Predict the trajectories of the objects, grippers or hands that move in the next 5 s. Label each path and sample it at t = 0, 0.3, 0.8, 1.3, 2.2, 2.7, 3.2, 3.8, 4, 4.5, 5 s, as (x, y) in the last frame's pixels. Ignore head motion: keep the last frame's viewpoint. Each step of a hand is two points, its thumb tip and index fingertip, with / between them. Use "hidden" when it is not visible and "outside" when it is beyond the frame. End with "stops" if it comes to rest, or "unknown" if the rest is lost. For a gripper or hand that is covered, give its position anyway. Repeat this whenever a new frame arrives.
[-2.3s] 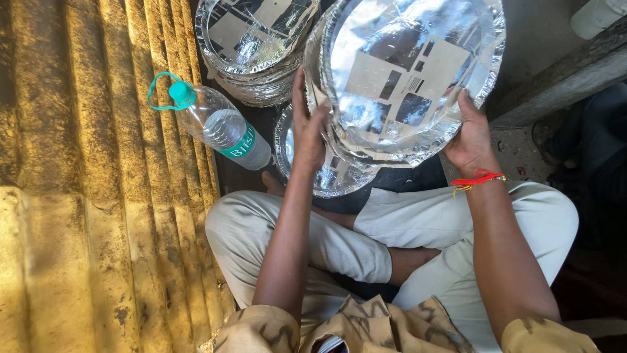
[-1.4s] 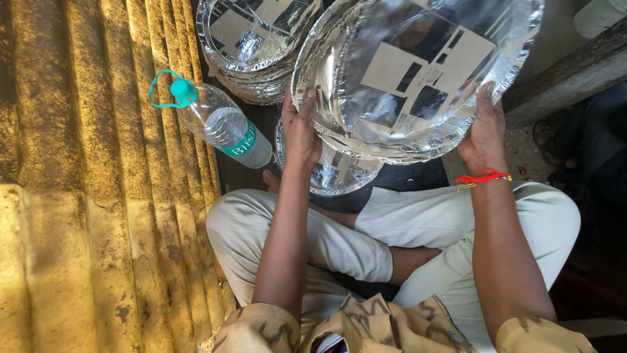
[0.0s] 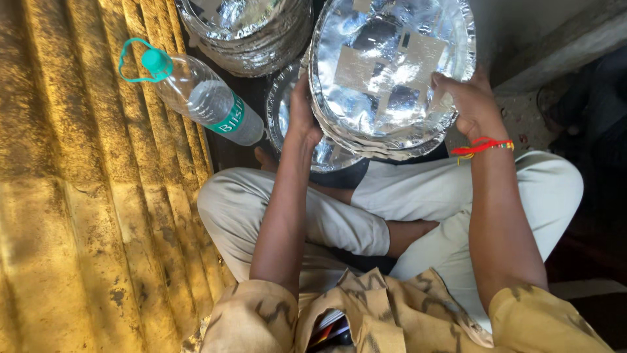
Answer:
loose stack of silver foil plates: (390, 71) (375, 92) (377, 91) (394, 56) (378, 62) (371, 66) (367, 73) (376, 79) (373, 92) (380, 98) (384, 98)
left hand: (306, 71)/(329, 67) (295, 76)/(319, 74) (319, 102)/(313, 88) (326, 90)/(292, 34) (316, 90)/(307, 67) (315, 92)/(296, 58) (315, 99)/(294, 54) (339, 121)/(295, 40) (341, 119)/(311, 47) (331, 121)/(331, 49) (330, 136)/(339, 48)
right hand: (440, 80)/(453, 63) (424, 89)/(425, 83) (424, 83)/(418, 80) (438, 88)/(452, 58) (420, 90)/(439, 57) (414, 92)/(437, 56) (411, 97)/(444, 54) (429, 82)/(446, 62) (429, 85)/(441, 67) (429, 86)/(436, 67) (426, 87)/(427, 70)

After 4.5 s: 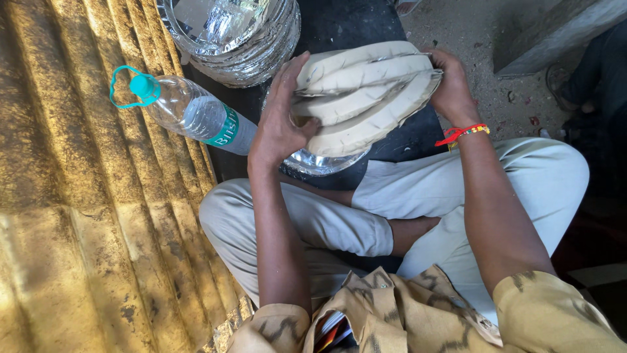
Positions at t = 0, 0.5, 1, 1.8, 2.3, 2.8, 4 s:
loose stack of silver foil plates: (364, 96) (368, 95) (361, 99) (353, 97) (358, 96) (350, 110) (350, 95)
left hand: (316, 125)/(305, 55) (318, 141)/(312, 53) (296, 96)/(292, 58) (280, 91)/(287, 67) (283, 89)/(282, 71) (279, 94)/(292, 90) (284, 95)/(296, 94)
right hand: (416, 77)/(420, 56) (413, 79)/(412, 61) (409, 71)/(411, 42) (415, 62)/(419, 42) (412, 74)/(419, 36) (398, 102)/(405, 77) (408, 83)/(405, 78)

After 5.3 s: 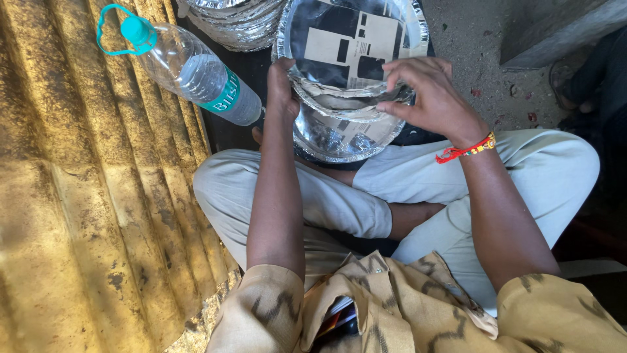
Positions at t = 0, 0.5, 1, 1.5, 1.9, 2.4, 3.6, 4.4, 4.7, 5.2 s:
loose stack of silver foil plates: (351, 51) (364, 56) (364, 62) (377, 47) (396, 41) (394, 22) (392, 1) (374, 1) (380, 2) (390, 1)
left hand: (289, 61)/(294, 61) (304, 60)/(303, 44) (307, 61)/(307, 50) (305, 66)/(298, 23) (315, 55)/(303, 15) (333, 63)/(318, 24) (339, 41)/(306, 3) (353, 60)/(327, 47) (354, 57)/(342, 45) (373, 67)/(364, 45)
right hand: (379, 114)/(389, 89) (381, 106)/(373, 94) (365, 130)/(353, 121) (433, 43)/outside (454, 46)/(465, 25) (458, 33)/(456, 31) (446, 32)/(433, 40) (439, 30)/(426, 26) (431, 37)/(414, 33) (424, 47)/(433, 33)

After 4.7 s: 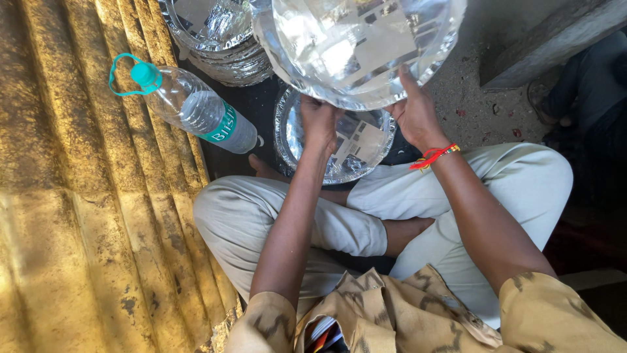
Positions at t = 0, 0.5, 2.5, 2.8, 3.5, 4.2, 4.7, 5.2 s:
loose stack of silver foil plates: (358, 41) (367, 40) outside outside outside outside stops
thin pack of silver foil plates: (336, 134) (336, 134) (336, 134) (336, 134) (336, 134) (336, 134) (354, 120) (368, 99)
clear plastic wrapper: hidden hidden (342, 120) (342, 120) (342, 120) (342, 120) (351, 118) (364, 102)
left hand: (338, 89)/(327, 79) (356, 97)/(346, 77) (358, 92)/(355, 85) (362, 89)/(358, 82) (388, 99)/(382, 94) (369, 89)/(365, 91) (366, 114)/(366, 110) (416, 157)/(398, 141)
right hand: (405, 69)/(390, 65) (401, 77)/(408, 64) outside (246, 9)/outside (218, 21)/outside (243, 41)/(238, 8) (409, 115)/(422, 95) (418, 89)/(424, 82)

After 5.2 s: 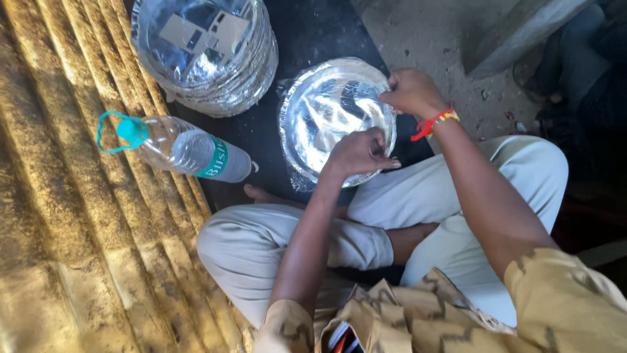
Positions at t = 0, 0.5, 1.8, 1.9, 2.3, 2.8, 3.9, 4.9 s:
thin pack of silver foil plates: (338, 123) (337, 110) (322, 124) (321, 126) (314, 145) (318, 149) (323, 118) (332, 157)
clear plastic wrapper: (335, 126) (334, 114) (320, 129) (319, 131) (313, 147) (318, 151) (321, 123) (327, 161)
left hand: (392, 170)/(374, 157) (358, 128)/(357, 126) (365, 148)/(364, 143) (364, 149)/(361, 149) (358, 148)/(359, 144) (364, 150)/(366, 151) (361, 143)/(369, 141) (342, 150)/(345, 133)
right hand: (383, 105)/(388, 97) (383, 77)/(390, 63) (360, 118)/(355, 115) (361, 116)/(355, 116) (361, 116)/(358, 120) (370, 112)/(368, 121) (379, 96)/(368, 114) (391, 69)/(376, 19)

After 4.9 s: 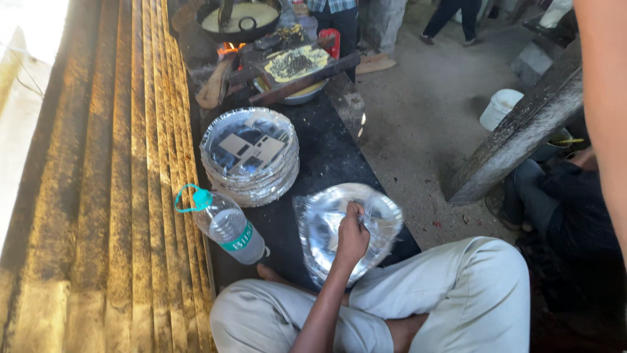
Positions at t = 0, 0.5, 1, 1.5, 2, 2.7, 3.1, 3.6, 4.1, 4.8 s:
thin pack of silver foil plates: (348, 230) (345, 188) (366, 258) (369, 234) (343, 214) (359, 194) (357, 198) (350, 220) (355, 270) (374, 232)
clear plastic wrapper: (344, 232) (347, 186) (361, 257) (364, 234) (348, 224) (351, 192) (348, 189) (342, 176) (346, 212) (394, 144)
left hand: (357, 224)/(360, 210) (346, 181)/(355, 159) (359, 223)/(369, 207) (355, 215)/(362, 197) (334, 215)/(343, 199) (286, 217)/(292, 207) (302, 196)/(317, 192) (319, 217)/(317, 195) (300, 217)/(307, 203) (309, 220)/(318, 221)
right hand: (397, 164)/(386, 134) (421, 165)/(402, 146) (417, 206)/(408, 199) (425, 87)/(418, 84) (381, 206)/(374, 206) (408, 186)/(406, 184) (401, 190)/(398, 186) (363, 198)/(357, 170) (380, 221)/(352, 193) (420, 137)/(412, 136)

